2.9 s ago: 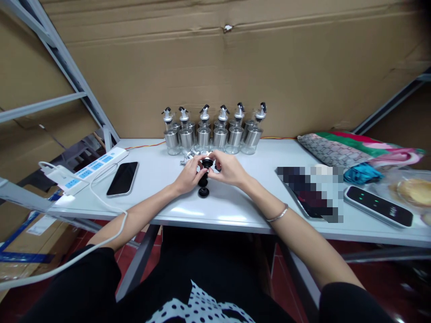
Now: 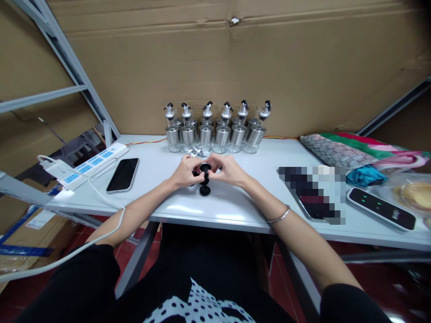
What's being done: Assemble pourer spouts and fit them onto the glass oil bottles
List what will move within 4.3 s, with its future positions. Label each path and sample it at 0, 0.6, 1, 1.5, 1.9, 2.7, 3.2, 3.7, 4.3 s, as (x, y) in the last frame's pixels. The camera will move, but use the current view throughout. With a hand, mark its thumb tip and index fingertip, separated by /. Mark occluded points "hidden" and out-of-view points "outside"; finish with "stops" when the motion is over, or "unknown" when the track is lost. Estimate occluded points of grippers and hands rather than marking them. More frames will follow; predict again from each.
silver pourer spout: (205, 165) (207, 160) (210, 152) (208, 153) (208, 157) (203, 156) (208, 163) (208, 164) (205, 164)
black round stopper: (205, 169) (207, 163) (210, 157) (206, 159) (207, 162) (200, 160) hidden hidden (199, 166)
black spout lever: hidden hidden hidden (222, 166) (222, 166) (220, 156) (214, 165) stops
left hand: (203, 174)/(198, 172) (203, 167)/(204, 164) (209, 161)/(209, 153) (204, 162)/(208, 153) (205, 164)/(208, 156) (205, 164)/(205, 155) (206, 169)/(211, 164) (204, 170)/(211, 164) (202, 172)/(206, 159)
right hand: (209, 173)/(205, 168) (210, 169)/(212, 162) (211, 162)/(216, 158) (222, 150)/(220, 152) (228, 161)/(227, 161) (223, 155)/(221, 158) (215, 163)/(213, 165) (212, 165)/(213, 164) (213, 160)/(211, 159)

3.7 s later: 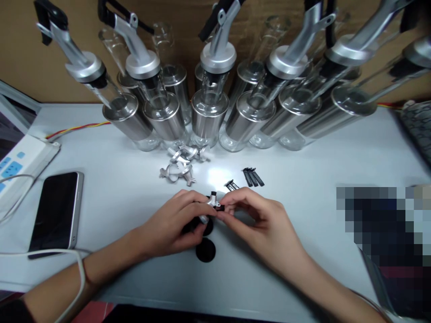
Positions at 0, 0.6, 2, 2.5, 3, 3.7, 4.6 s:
silver pourer spout: (211, 206) (204, 215) (212, 214) (212, 215) (213, 216) (209, 206) (209, 206)
black round stopper: hidden (190, 222) (196, 220) (196, 220) (198, 220) (198, 200) (200, 197)
black spout lever: (222, 208) (220, 207) (225, 208) (223, 209) (223, 203) (220, 218) (219, 220)
left hand: (201, 220)/(216, 215) (197, 227)/(206, 213) (211, 231)/(223, 203) (211, 231)/(222, 204) (212, 237)/(223, 206) (202, 213)/(206, 194) (207, 225)/(210, 188)
right hand: (219, 212)/(221, 209) (222, 207)/(218, 201) (225, 214)/(218, 195) (221, 217)/(218, 197) (213, 222)/(211, 204) (217, 227)/(220, 212) (218, 226)/(224, 219)

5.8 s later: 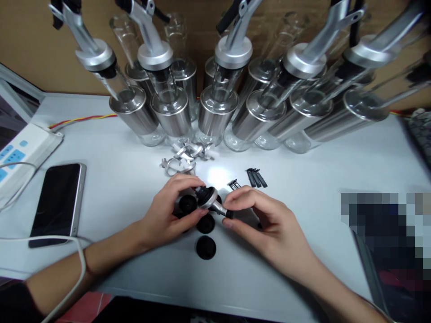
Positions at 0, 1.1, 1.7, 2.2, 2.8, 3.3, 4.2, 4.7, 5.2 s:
silver pourer spout: (212, 201) (219, 207) (216, 212) (216, 211) (218, 211) (249, 231) outside hidden hidden
black round stopper: (203, 194) (206, 208) (203, 212) (203, 208) (205, 210) (227, 236) hidden hidden hidden
black spout lever: (227, 214) (235, 204) (233, 209) (233, 210) (238, 212) (273, 190) outside hidden hidden
glass oil bottle with steel sleeve: (333, 86) (333, 86) (333, 86) (333, 86) (333, 86) (333, 86) (347, 82) (397, 99) hidden
left hand: (204, 209)/(206, 185) (200, 214)/(207, 207) (197, 216)/(205, 213) (196, 213)/(197, 220) (201, 214)/(213, 204) (209, 251)/(220, 234) (198, 214)/(211, 212) (189, 205)/(200, 195) (219, 234)/(234, 247)
right hand: (225, 220)/(229, 216) (231, 207)/(229, 202) (227, 211)/(226, 205) (228, 211)/(228, 208) (233, 215)/(232, 211) (257, 190)/(227, 213) (426, 25)/(403, 29) unknown

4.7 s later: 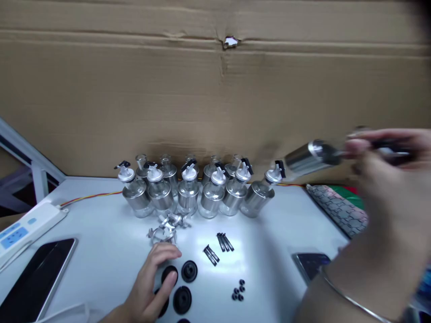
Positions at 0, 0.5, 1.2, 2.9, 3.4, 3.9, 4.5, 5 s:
silver pourer spout: (292, 170) (336, 185) (207, 195) (191, 202) (239, 193) (319, 167) (263, 161) (261, 160)
black round stopper: hidden hidden hidden (191, 212) (236, 204) (309, 176) (260, 167) (258, 166)
black spout lever: (294, 166) (337, 179) (203, 193) hidden hidden hidden (266, 155) (265, 153)
glass oil bottle with steel sleeve: (254, 198) (257, 243) (193, 261) (184, 280) (213, 241) (274, 197) (250, 190) (248, 189)
left hand: (169, 271)/(177, 259) (191, 301)/(192, 292) (188, 314)/(194, 277) unknown

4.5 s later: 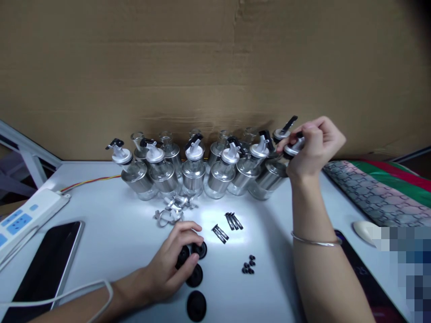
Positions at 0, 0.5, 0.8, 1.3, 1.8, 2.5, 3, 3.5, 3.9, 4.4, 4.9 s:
silver pourer spout: hidden hidden hidden hidden hidden (196, 203) (196, 213) (197, 209) (212, 212) (211, 230) (208, 239)
left hand: (193, 255)/(202, 243) (192, 257)/(204, 249) (194, 257)/(204, 249) (193, 258)/(204, 250) (175, 220)/(168, 200) (182, 221)/(175, 200) (181, 220)/(184, 209) (176, 227)/(179, 206) (177, 222)/(178, 210) (199, 242)/(203, 235) (202, 252)/(206, 238)
right hand: (304, 126)/(301, 136) (322, 121)/(299, 128) (301, 129)/(300, 115) (327, 103)/(309, 103) (200, 205)/(193, 205) (200, 210)/(197, 202) (200, 219)/(200, 218) (195, 220)/(196, 225) (204, 218)/(196, 213) (210, 225)/(212, 222) (205, 234)/(206, 229)

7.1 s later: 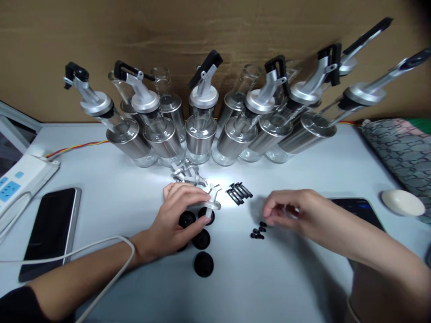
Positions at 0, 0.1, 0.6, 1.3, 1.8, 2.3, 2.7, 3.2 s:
silver pourer spout: (212, 201) (213, 201) (213, 201) (220, 206) (221, 207) stops
small black spout cap: (263, 224) (263, 225) (261, 216) (232, 194) (234, 195) (234, 196) stops
left hand: (207, 215)/(209, 202) (207, 215)/(209, 201) (207, 213)/(210, 202) (213, 221)/(218, 208) (213, 222)/(218, 208) stops
right hand: (263, 216)/(265, 221) (269, 221)/(264, 228) (262, 216)/(256, 222) (234, 195)/(230, 194) (235, 196)/(229, 184) (233, 197)/(229, 186) (236, 189)/(217, 190) (235, 197)/(216, 193)

